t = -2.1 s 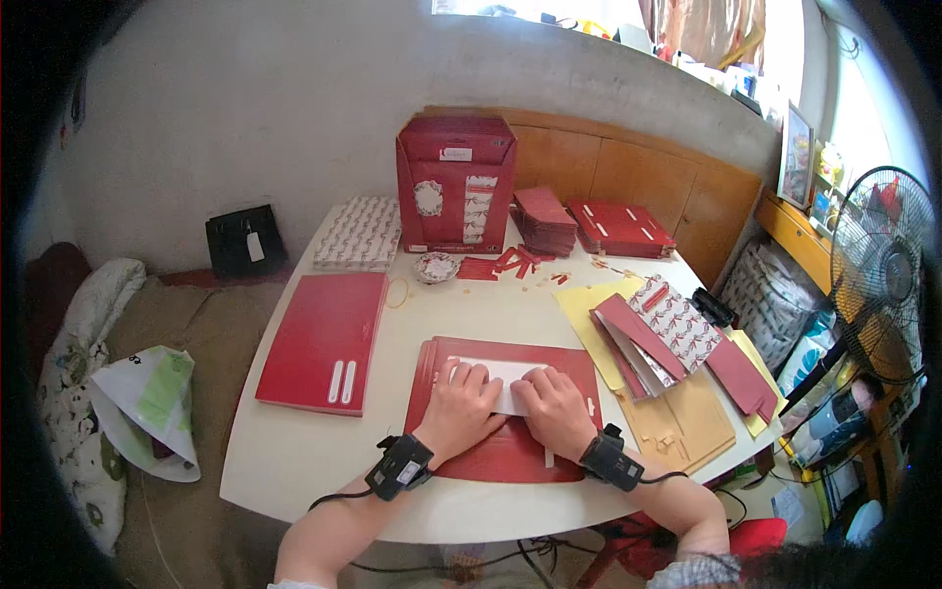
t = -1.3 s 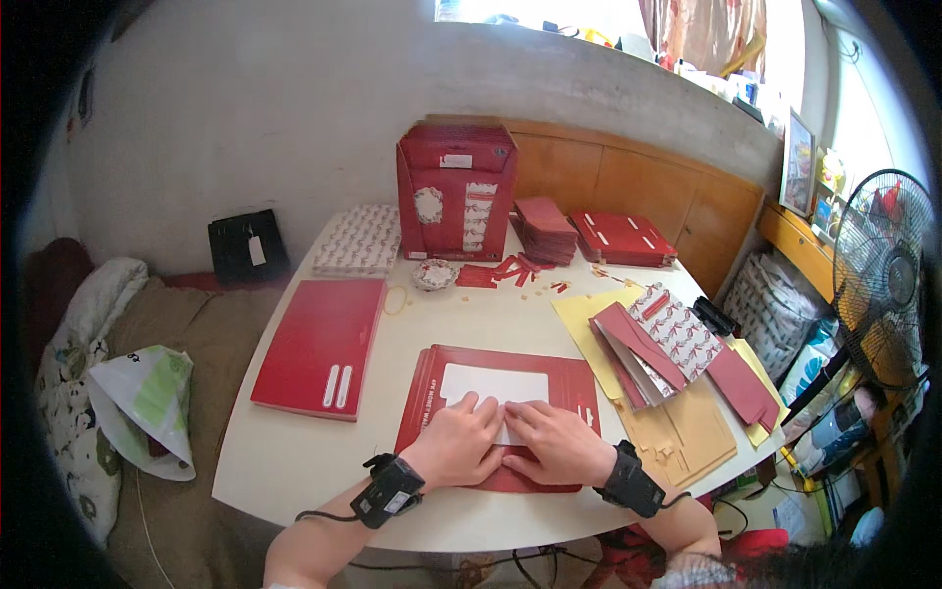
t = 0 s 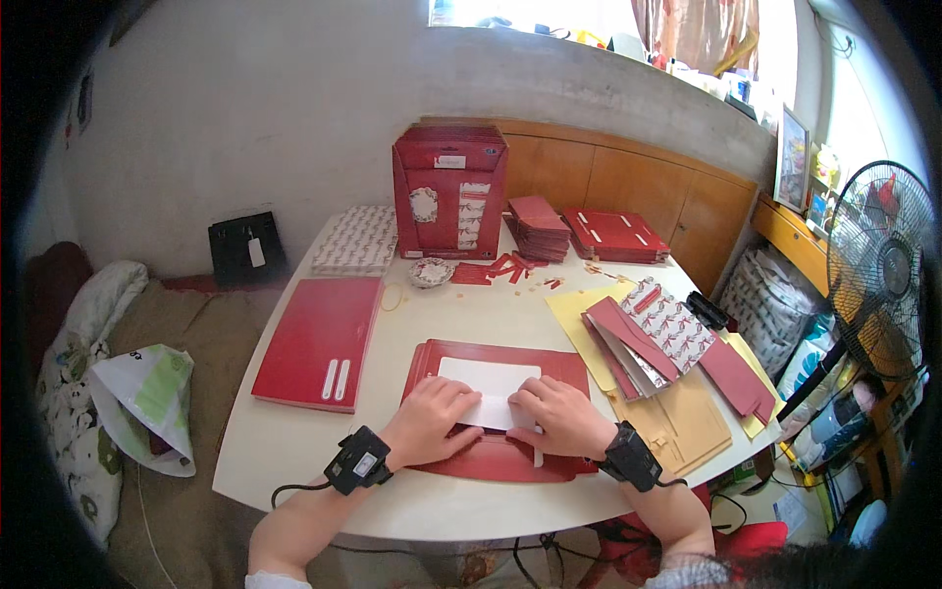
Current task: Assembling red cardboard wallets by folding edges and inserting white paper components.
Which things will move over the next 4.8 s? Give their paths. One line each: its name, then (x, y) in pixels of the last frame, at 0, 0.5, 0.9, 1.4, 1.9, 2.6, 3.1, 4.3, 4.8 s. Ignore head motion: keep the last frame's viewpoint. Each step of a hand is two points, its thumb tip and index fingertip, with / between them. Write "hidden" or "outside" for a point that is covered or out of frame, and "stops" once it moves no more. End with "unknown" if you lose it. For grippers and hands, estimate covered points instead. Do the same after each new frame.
left hand: (480, 436)/(476, 401) (453, 398)/(457, 381) (466, 414)/(462, 390) (466, 417)/(462, 389) (470, 417)/(476, 393) (471, 422)/(482, 395) (470, 425)/(465, 401) (475, 427)/(483, 390) (480, 440)/(482, 414)
right hand: (513, 431)/(515, 403) (536, 384)/(526, 375) (523, 402)/(521, 386) (514, 410)/(513, 383) (511, 410)/(509, 395) (513, 419)/(501, 392) (511, 420)/(520, 404) (511, 412)/(512, 400) (505, 442)/(509, 419)

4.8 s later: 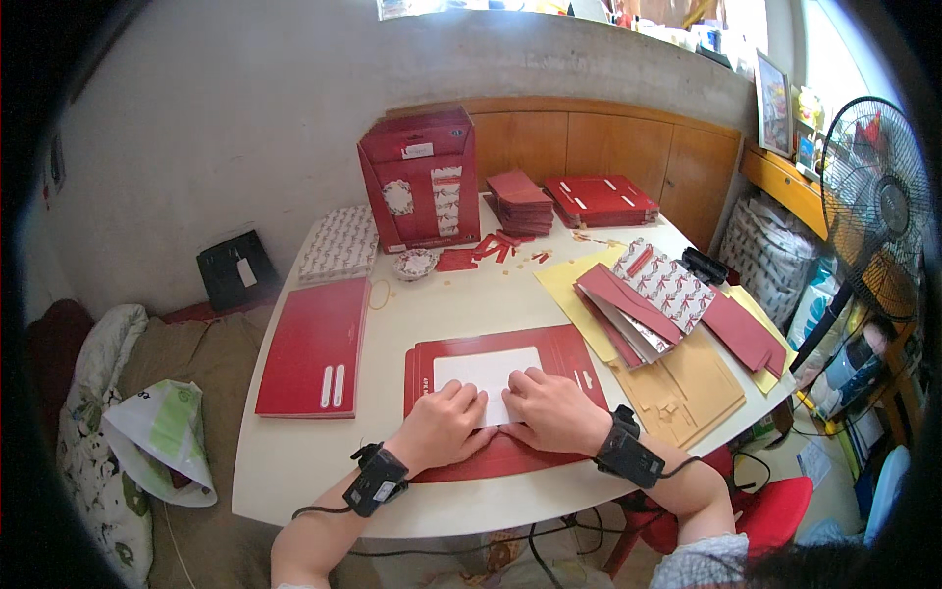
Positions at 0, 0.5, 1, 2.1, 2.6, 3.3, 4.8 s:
red cardboard wallet with white-lined flaps: (499, 403) (500, 403) (500, 402) (480, 389) (486, 421) (501, 419) (494, 424)
left hand: (486, 426)/(484, 399) (487, 434)/(481, 397) (481, 422)/(481, 369) (474, 412)/(452, 373) (478, 438)/(495, 407) (490, 452)/(500, 411) (486, 453)/(481, 374)
right hand: (511, 425)/(512, 400) (510, 433)/(510, 398) (525, 365)/(522, 340) (537, 394)/(533, 376) (512, 408)/(501, 378) (529, 404)/(539, 368) (526, 376)/(522, 354)

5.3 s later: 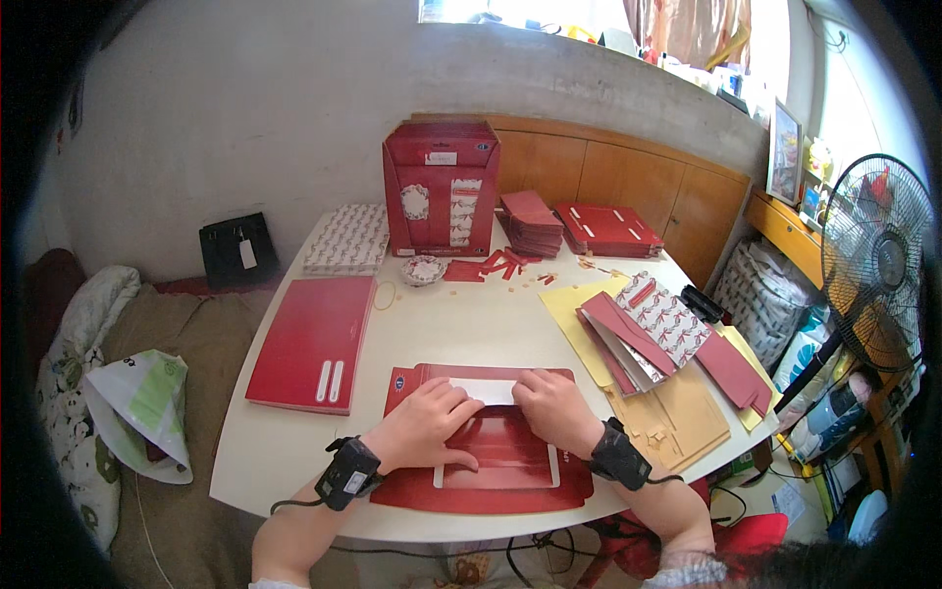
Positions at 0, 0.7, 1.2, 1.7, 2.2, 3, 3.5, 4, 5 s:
left hand: (477, 465)/(476, 406) (487, 449)/(485, 400) (491, 449)/(481, 407) (489, 450)/(468, 409) (486, 445)/(465, 397) (492, 451)/(484, 385) (490, 450)/(488, 390) (490, 453)/(488, 399) (487, 453)/(490, 415)
right hand: (520, 404)/(524, 400) (510, 433)/(498, 398) (513, 431)/(505, 397) (516, 428)/(522, 408) (515, 412)/(516, 388) (523, 396)/(518, 386) (523, 396)/(518, 386) (516, 417)/(520, 409) (513, 439)/(505, 406)

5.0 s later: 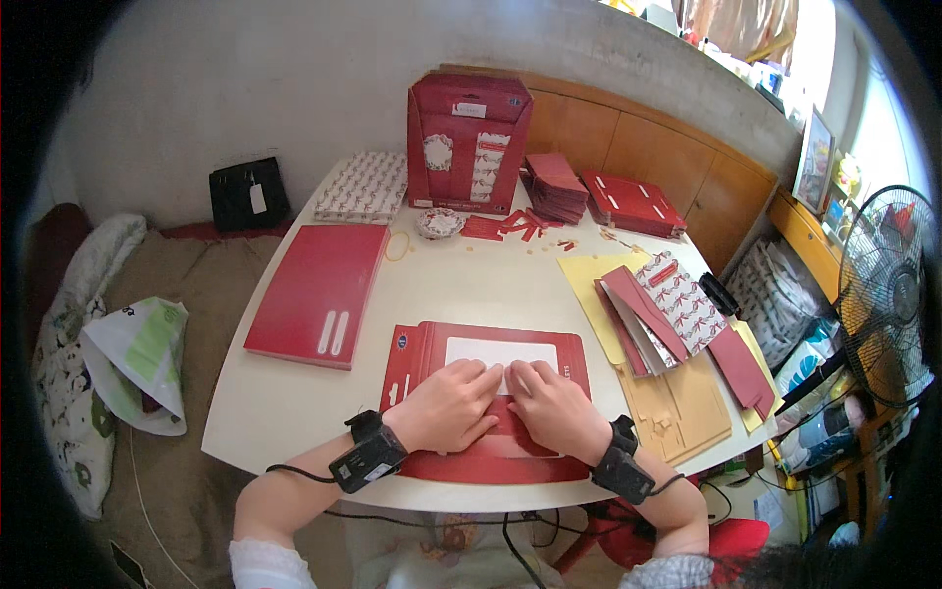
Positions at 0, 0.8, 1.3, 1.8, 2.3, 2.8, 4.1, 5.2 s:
left hand: (489, 419)/(496, 380) (489, 417)/(491, 377) (491, 419)/(487, 376) (491, 416)/(485, 364) (493, 419)/(497, 347) (491, 416)/(493, 351) (490, 416)/(498, 369) (489, 418)/(465, 389)
right hand: (517, 408)/(513, 373) (528, 400)/(529, 384) (536, 398)/(544, 384) (529, 394)/(534, 368) (537, 366)/(535, 359) (546, 382)/(535, 362) (510, 407)/(507, 372) (528, 396)/(536, 384)

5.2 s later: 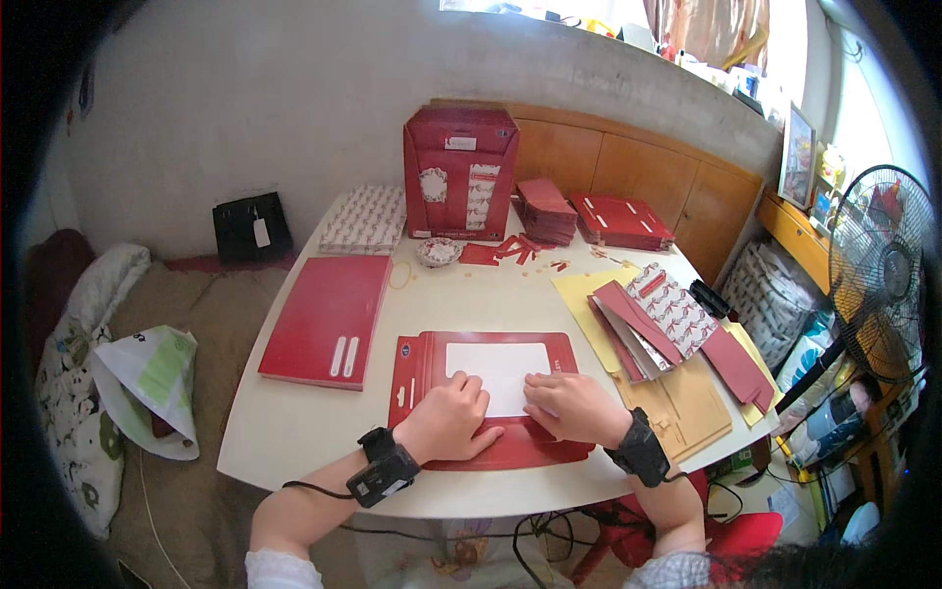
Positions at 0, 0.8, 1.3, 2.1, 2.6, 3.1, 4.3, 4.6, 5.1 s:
red cardboard wallet with white-lined flaps: (489, 401) (488, 401) (487, 406) (484, 410) (482, 415) (482, 417) (478, 425) stops
left hand: (495, 431)/(471, 405) (498, 429)/(469, 393) (487, 408)/(474, 379) (481, 388)/(479, 381) (479, 386)/(476, 383) (490, 392)/(484, 389) (456, 387)/(450, 383) (457, 387)/(452, 383) (490, 398)/(486, 392)
right hand: (531, 408)/(538, 397) (533, 413)/(539, 390) (528, 406)/(526, 378) (519, 386)/(521, 383) (517, 388)/(523, 385) (502, 394)/(507, 392) (537, 401)/(540, 395) (538, 399)/(541, 393) (502, 399)/(504, 393)

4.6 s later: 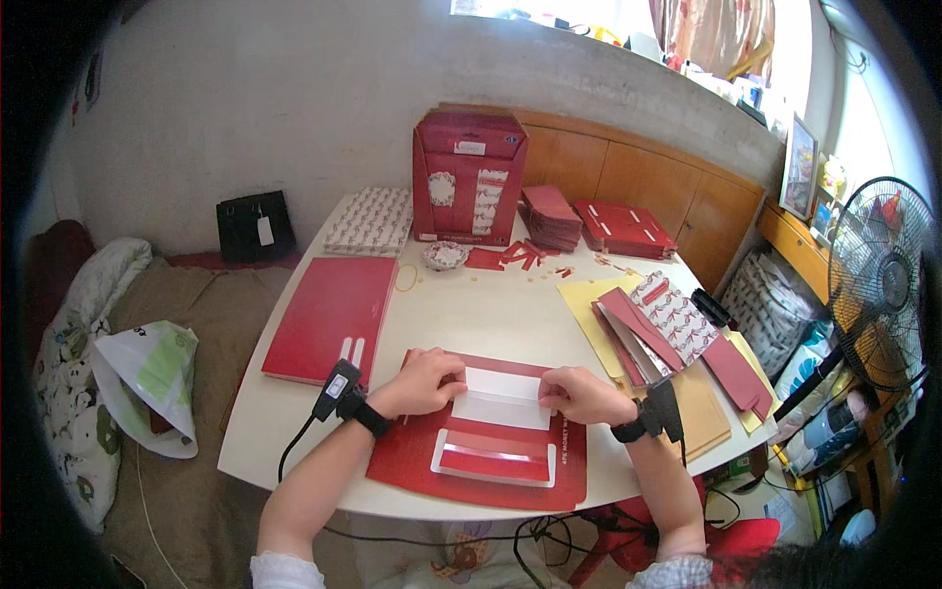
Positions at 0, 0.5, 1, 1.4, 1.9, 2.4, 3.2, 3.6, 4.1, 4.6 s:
left hand: (462, 390)/(457, 386) (494, 402)/(491, 396) (491, 394)/(489, 392) (481, 398)/(477, 393) (464, 393)/(460, 391) (464, 386)/(460, 386) (487, 409)/(488, 381) (488, 405)/(488, 385) (494, 389)/(487, 386) (469, 373)/(462, 373)
right hand: (542, 403)/(546, 398) (507, 403)/(509, 397) (514, 400)/(517, 396) (521, 400)/(527, 396) (548, 403)/(551, 400) (545, 396)/(549, 392) (528, 408)/(524, 380) (516, 398)/(516, 382) (517, 388)/(522, 385) (532, 378)/(537, 376)

